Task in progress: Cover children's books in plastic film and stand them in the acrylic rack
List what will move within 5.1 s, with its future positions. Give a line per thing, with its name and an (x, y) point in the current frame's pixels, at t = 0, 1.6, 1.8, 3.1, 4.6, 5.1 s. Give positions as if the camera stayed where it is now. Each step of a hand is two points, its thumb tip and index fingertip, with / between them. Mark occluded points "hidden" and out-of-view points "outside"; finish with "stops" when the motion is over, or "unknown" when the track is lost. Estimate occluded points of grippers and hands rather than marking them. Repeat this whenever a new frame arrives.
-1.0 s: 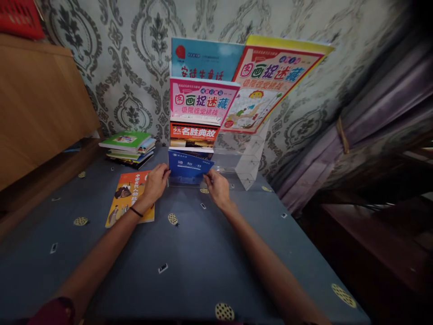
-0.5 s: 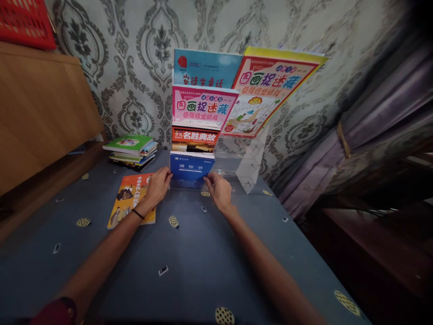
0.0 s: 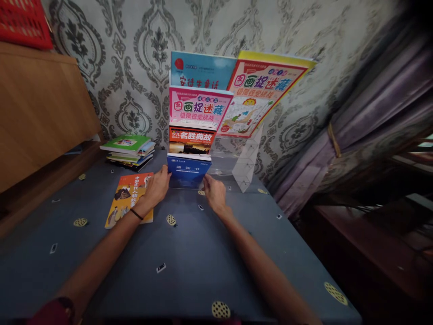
orange illustrated children's book: (130, 199) (130, 199) (130, 199) (134, 202) (182, 234) (181, 222)
left hand: (169, 174)/(168, 172) (171, 177)/(167, 173) (170, 177)/(167, 172) (132, 184)/(129, 181) (173, 250)/(178, 226) unknown

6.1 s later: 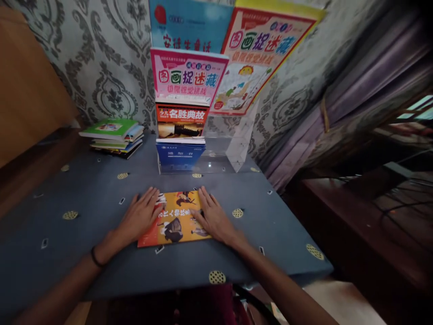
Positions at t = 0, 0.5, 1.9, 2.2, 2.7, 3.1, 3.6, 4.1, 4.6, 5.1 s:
left hand: (160, 205)/(161, 192) (187, 215)/(187, 197) (161, 217)/(166, 207) (162, 216)/(166, 205) (164, 216)/(166, 205) (164, 202)/(166, 193) (163, 203)/(165, 193) (156, 199)/(165, 192) (155, 197)/(165, 191) (153, 202)/(165, 193)
right hand: (191, 210)/(194, 188) (192, 209)/(196, 188) (153, 226)/(156, 202) (145, 209)/(152, 189) (176, 197)/(178, 182) (181, 201)/(180, 186) (193, 234)/(189, 208) (161, 236)/(155, 211) (161, 288)/(152, 251) (190, 260)/(191, 224)

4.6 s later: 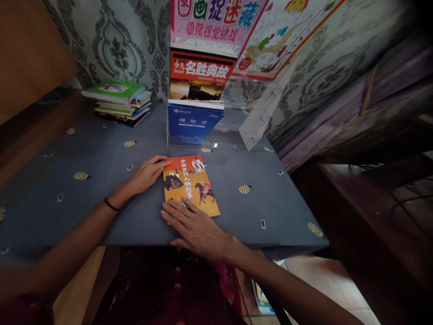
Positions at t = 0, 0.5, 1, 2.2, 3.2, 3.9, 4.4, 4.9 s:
orange illustrated children's book: (189, 185) (186, 189) (195, 218) (187, 183) (180, 188) (180, 190) stops
left hand: (163, 167)/(173, 162) (161, 171)/(172, 164) (152, 218)/(168, 200) (157, 197)/(163, 187) (168, 188)/(164, 183) (154, 195)/(154, 185) (157, 197)/(152, 182) (180, 183)/(179, 161)
right hand: (167, 244)/(160, 214) (194, 225)/(198, 194) (215, 233)/(206, 207) (209, 190)/(206, 165) (189, 198)/(187, 199) (133, 196)/(142, 171) (170, 170)/(177, 155) (210, 146)/(196, 145)

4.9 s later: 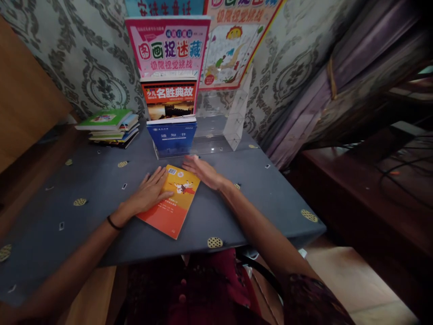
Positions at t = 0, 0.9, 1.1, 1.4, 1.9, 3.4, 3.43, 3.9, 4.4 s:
orange illustrated children's book: (170, 199) (171, 197) (168, 199) (169, 200) (170, 200) (179, 172) (178, 179) (176, 200) (178, 200)
left hand: (172, 193)/(170, 172) (189, 217)/(201, 201) (188, 235)/(203, 216) (180, 229)/(191, 205) (167, 193)/(163, 173) (161, 178)/(163, 167) (160, 179)/(165, 169) (160, 209)/(174, 199) (157, 214)/(168, 202)
right hand: (193, 154)/(182, 156) (198, 150)/(182, 154) (196, 153)/(182, 155) (189, 162)/(180, 159) (177, 205)/(183, 180) (202, 179)/(192, 169) (203, 179)/(192, 169) (201, 204)/(188, 200) (126, 253)/(117, 232)

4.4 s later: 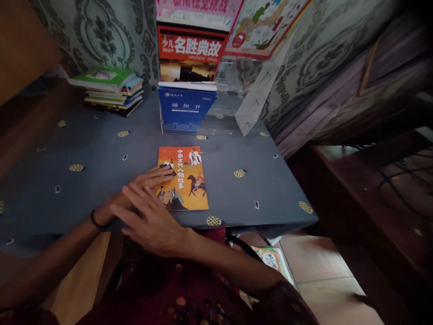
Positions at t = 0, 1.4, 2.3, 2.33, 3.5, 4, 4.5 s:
orange illustrated children's book: (183, 177) (183, 178) (182, 174) (182, 173) (185, 129) (195, 83) (192, 91)
left hand: (160, 189)/(173, 179) (163, 184)/(176, 177) (169, 148)/(167, 150) (169, 148)/(167, 150) (159, 130)/(159, 135) (167, 84)/(165, 91) (170, 91)/(173, 89)
right hand: (129, 222)/(120, 202) (190, 181)/(186, 161) (193, 158)/(204, 142) (194, 157)/(205, 142) (203, 133)/(195, 131) (212, 88)/(202, 77) (209, 95)/(201, 86)

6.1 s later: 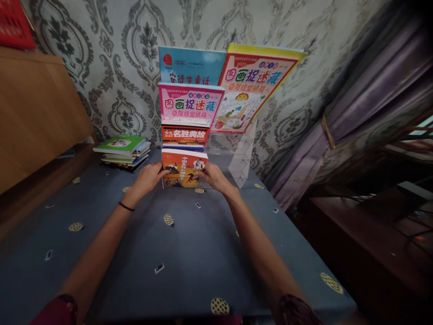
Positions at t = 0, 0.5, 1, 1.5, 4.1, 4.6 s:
left hand: (168, 170)/(166, 168) (168, 168)/(162, 163) (167, 166)/(164, 166) (166, 166)/(165, 166) (123, 152)/(135, 151) (124, 155)/(129, 147)
right hand: (196, 172)/(193, 169) (197, 171)/(198, 170) (197, 170)/(196, 169) (197, 171)/(197, 171) (121, 241)/(120, 248) (122, 241)/(124, 249)

